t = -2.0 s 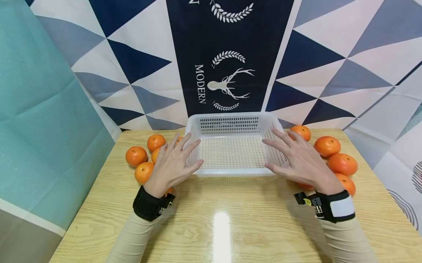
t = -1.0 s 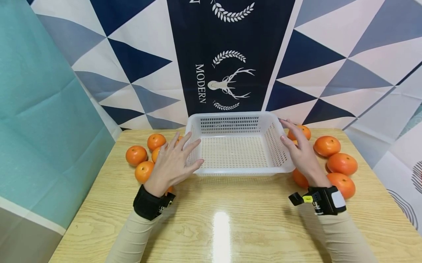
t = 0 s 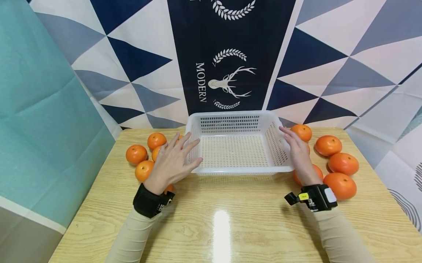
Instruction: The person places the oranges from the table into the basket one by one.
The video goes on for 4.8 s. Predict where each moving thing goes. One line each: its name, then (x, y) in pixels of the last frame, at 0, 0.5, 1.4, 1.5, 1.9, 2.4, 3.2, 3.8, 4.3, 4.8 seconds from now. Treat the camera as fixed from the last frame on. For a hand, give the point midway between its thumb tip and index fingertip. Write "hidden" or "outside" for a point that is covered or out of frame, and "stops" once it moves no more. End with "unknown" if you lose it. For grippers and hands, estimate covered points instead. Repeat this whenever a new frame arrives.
right hand: (292, 129) (289, 137) (288, 143) (289, 144) stops

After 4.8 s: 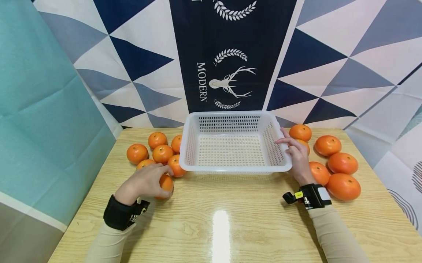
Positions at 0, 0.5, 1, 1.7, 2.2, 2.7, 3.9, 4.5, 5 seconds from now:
orange: (162, 186) (162, 185) (164, 181) (165, 167) (172, 156) (188, 149) (223, 135) (230, 131) (240, 123)
left hand: (178, 187) (176, 187) (177, 183) (177, 164) (185, 154) (202, 148) (235, 137) (242, 133) (252, 126)

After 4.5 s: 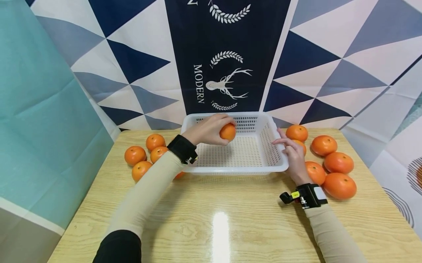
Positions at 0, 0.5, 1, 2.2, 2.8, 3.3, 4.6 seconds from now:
orange: (227, 131) (236, 124) (245, 124) (254, 133) stops
left hand: (239, 134) (249, 127) (257, 127) (267, 133) (267, 136) (268, 136) (268, 132)

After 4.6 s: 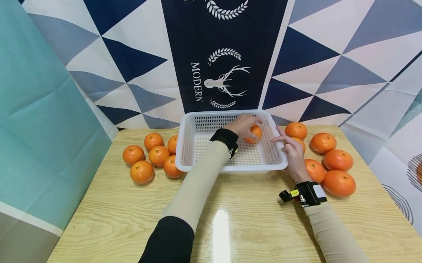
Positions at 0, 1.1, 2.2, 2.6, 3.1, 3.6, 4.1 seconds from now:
left hand: (267, 130) (260, 117) (205, 107) (182, 106) (168, 112) (168, 124) (168, 133)

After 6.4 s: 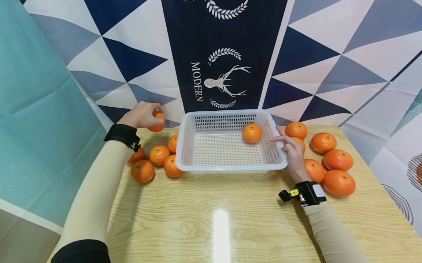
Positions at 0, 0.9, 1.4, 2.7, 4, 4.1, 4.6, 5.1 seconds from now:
orange: (156, 121) (186, 115) (207, 116) (223, 121) (226, 132) stops
left hand: (169, 117) (200, 112) (222, 115) (237, 119) (241, 133) stops

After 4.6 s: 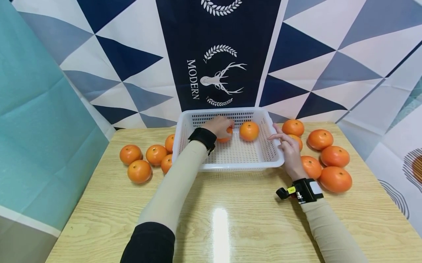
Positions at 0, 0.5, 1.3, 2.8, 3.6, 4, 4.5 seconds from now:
left hand: (239, 132) (240, 132) (242, 123) (221, 116) (189, 117) (169, 120) (170, 133)

